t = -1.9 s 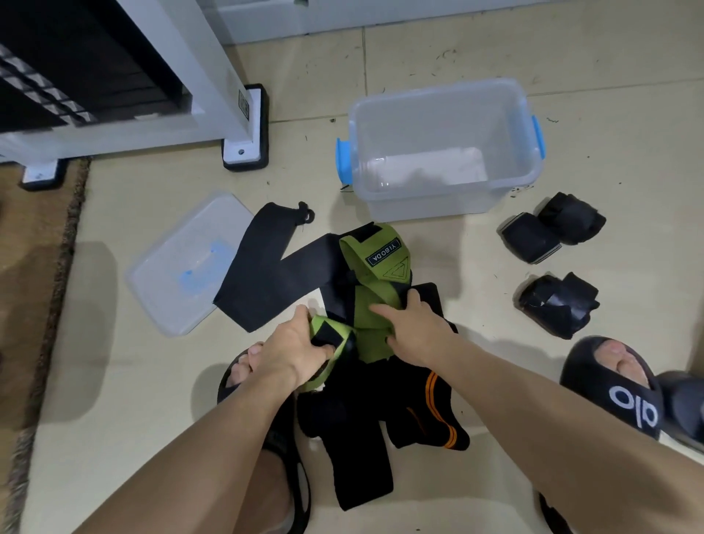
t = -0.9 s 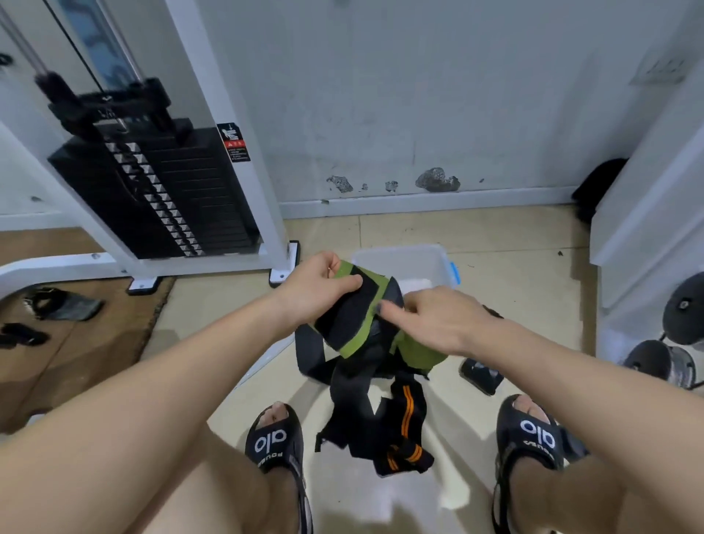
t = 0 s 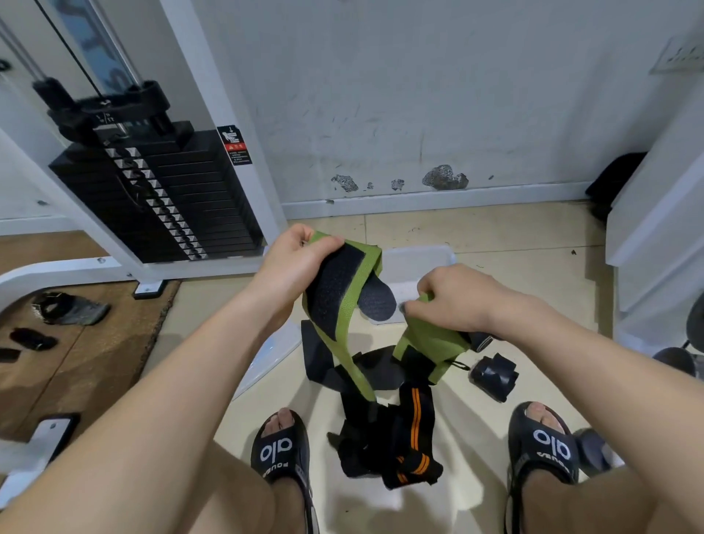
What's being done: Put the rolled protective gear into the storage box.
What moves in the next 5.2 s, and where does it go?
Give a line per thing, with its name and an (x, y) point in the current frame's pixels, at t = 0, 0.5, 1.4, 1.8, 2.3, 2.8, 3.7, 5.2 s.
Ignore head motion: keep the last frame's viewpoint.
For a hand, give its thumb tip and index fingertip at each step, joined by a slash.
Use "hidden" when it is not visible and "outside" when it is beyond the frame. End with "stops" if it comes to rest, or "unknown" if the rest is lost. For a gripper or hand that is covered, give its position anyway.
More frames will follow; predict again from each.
green wrist wrap: (339, 292) (351, 275) (326, 329) (337, 360) (361, 377) (361, 375) (336, 378) (345, 329)
green wrist wrap: (429, 345) (402, 341) (409, 296) (402, 288) (417, 277) (418, 268) (427, 271) (387, 278)
plain black wrist wrap: (341, 366) (334, 358) (362, 348) (361, 373) hidden hidden (362, 367) (328, 387)
left hand: (342, 233)/(324, 245) (358, 225)/(342, 234) (343, 296)/(349, 290) (395, 349)/(383, 312) (411, 344)/(389, 322) (376, 324)/(372, 324) (350, 322)/(348, 326) (365, 232)/(363, 257)
right hand: (402, 300)/(439, 306) (372, 278)/(396, 317) (396, 249)/(404, 260) (389, 240)/(396, 239) (409, 242)/(414, 240) (415, 238)/(405, 239) (442, 236)/(431, 230) (380, 281)/(397, 255)

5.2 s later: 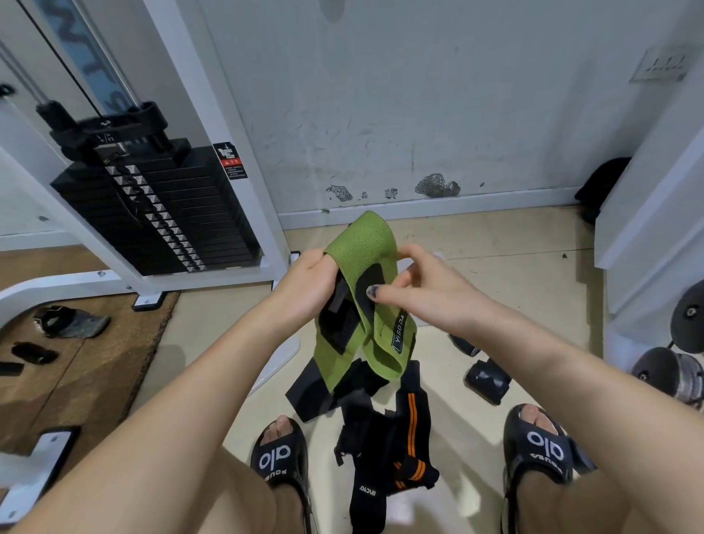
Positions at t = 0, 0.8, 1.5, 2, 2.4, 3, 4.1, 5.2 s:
green wrist wrap: (336, 336) (340, 330) (286, 332) (332, 294) (347, 277) (359, 262) (358, 274) (365, 227)
green wrist wrap: (374, 286) (377, 314) (358, 317) (435, 350) (389, 319) (406, 338) (394, 339) (384, 344)
left hand: (352, 243)/(351, 267) (349, 249)/(351, 278) (306, 308)/(296, 302) (314, 265)/(325, 230) (340, 244)/(349, 228) (352, 242)/(373, 214) (369, 246)/(380, 218) (353, 220)/(349, 207)
right hand: (368, 289)/(384, 264) (357, 305)/(377, 285) (403, 242)/(409, 241) (396, 237)/(400, 232) (389, 247)/(390, 243) (385, 245)/(384, 241) (385, 242)/(403, 242) (361, 258)/(352, 250)

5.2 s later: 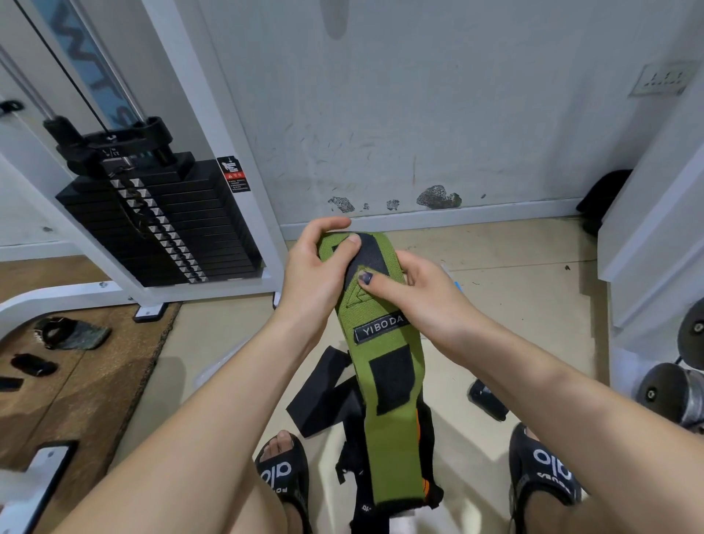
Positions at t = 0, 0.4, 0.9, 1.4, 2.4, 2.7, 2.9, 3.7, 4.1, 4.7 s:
green wrist wrap: (368, 244) (369, 249) hidden hidden hidden hidden hidden (370, 391) (386, 406) (398, 391)
green wrist wrap: (387, 363) (378, 336) (380, 325) (384, 328) (378, 328) (401, 325) (412, 324) (401, 315) (395, 313) (398, 295)
left hand: (356, 237)/(352, 224) (347, 235)/(340, 226) (337, 236)/(340, 234) (381, 250)/(373, 259) (352, 255)/(359, 258) (358, 280)/(386, 255) (368, 309)/(395, 262) (382, 270)/(383, 291) (380, 263)/(393, 288) (376, 255)/(401, 265)
right hand: (364, 276)/(355, 267) (359, 303)/(351, 288) (365, 301)/(355, 298) (380, 276)/(367, 281) (382, 296)/(372, 294) (400, 271)/(389, 274) (408, 271)/(398, 274) (407, 270)/(408, 247) (403, 273)/(401, 246) (403, 250)/(396, 256)

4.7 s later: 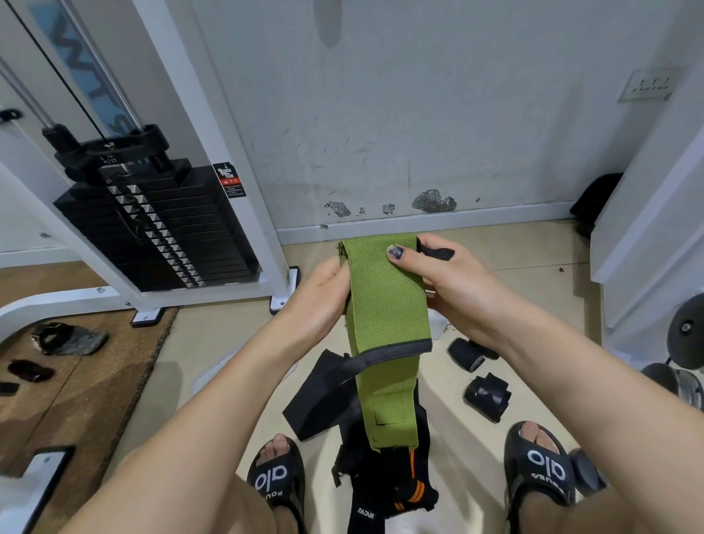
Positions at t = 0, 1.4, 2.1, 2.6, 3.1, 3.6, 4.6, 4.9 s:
green wrist wrap: (387, 391) (386, 388) (378, 383) (371, 384) (384, 380) (380, 382) (387, 380) (394, 378)
left hand: (366, 258)/(390, 267) (363, 244)/(372, 255) (367, 254)/(385, 243) (379, 247)/(381, 257) (389, 240)/(385, 248) (383, 244)/(380, 237) (373, 258)/(374, 247) (373, 260)/(375, 250)
right hand: (391, 253)/(385, 259) (391, 259)/(378, 255) (401, 257)/(406, 260) (395, 263)/(395, 262) (392, 259)/(378, 254) (406, 254)/(404, 238) (394, 246)/(385, 253) (393, 251)/(386, 249)

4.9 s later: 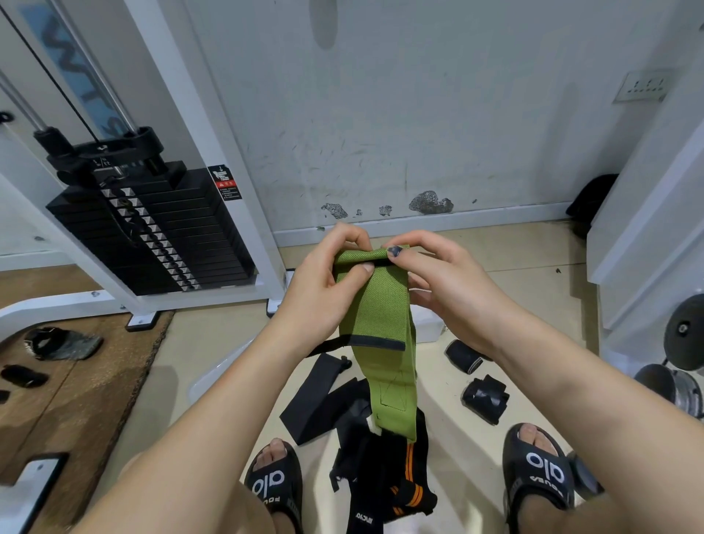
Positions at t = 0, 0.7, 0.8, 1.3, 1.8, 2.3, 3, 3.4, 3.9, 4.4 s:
green wrist wrap: (391, 383) (400, 383) (383, 384) (413, 392) (355, 376) (383, 370) (388, 364) (384, 352) (388, 345) (387, 337)
green wrist wrap: (380, 297) (381, 296) (381, 296) (379, 287) (377, 286) (383, 282) (378, 274) (376, 269) (378, 267) (392, 249)
left hand: (369, 264)/(371, 254) (366, 258)/(366, 256) (367, 264)/(365, 255) (367, 263)/(371, 250) (366, 272)/(369, 256) (375, 260)/(374, 258) (367, 245)/(374, 256) (367, 262)/(369, 251) (364, 270)/(369, 257) (340, 275)/(352, 269)
right hand: (389, 255)/(382, 252) (391, 265)/(386, 245) (393, 267)/(388, 242) (390, 265)/(387, 246) (391, 253)/(384, 257) (388, 268)/(388, 243) (384, 268)/(380, 245) (384, 277)/(379, 248) (384, 262)/(378, 249) (397, 245)/(394, 233)

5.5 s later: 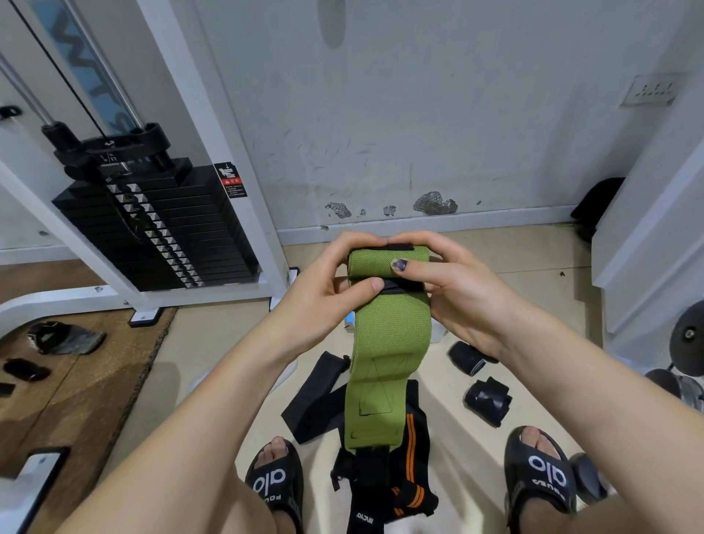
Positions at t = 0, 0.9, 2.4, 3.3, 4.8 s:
green wrist wrap: (387, 344) (381, 336) (385, 329) (382, 329) (378, 321)
left hand: (376, 281)/(383, 249) (370, 251)/(379, 246) (380, 268)/(386, 254) (377, 244)/(383, 253) (363, 251)/(377, 258)
right hand: (397, 270)/(386, 248) (386, 270)/(387, 238) (409, 224)/(387, 247) (389, 260)/(393, 244) (376, 285)/(382, 246)

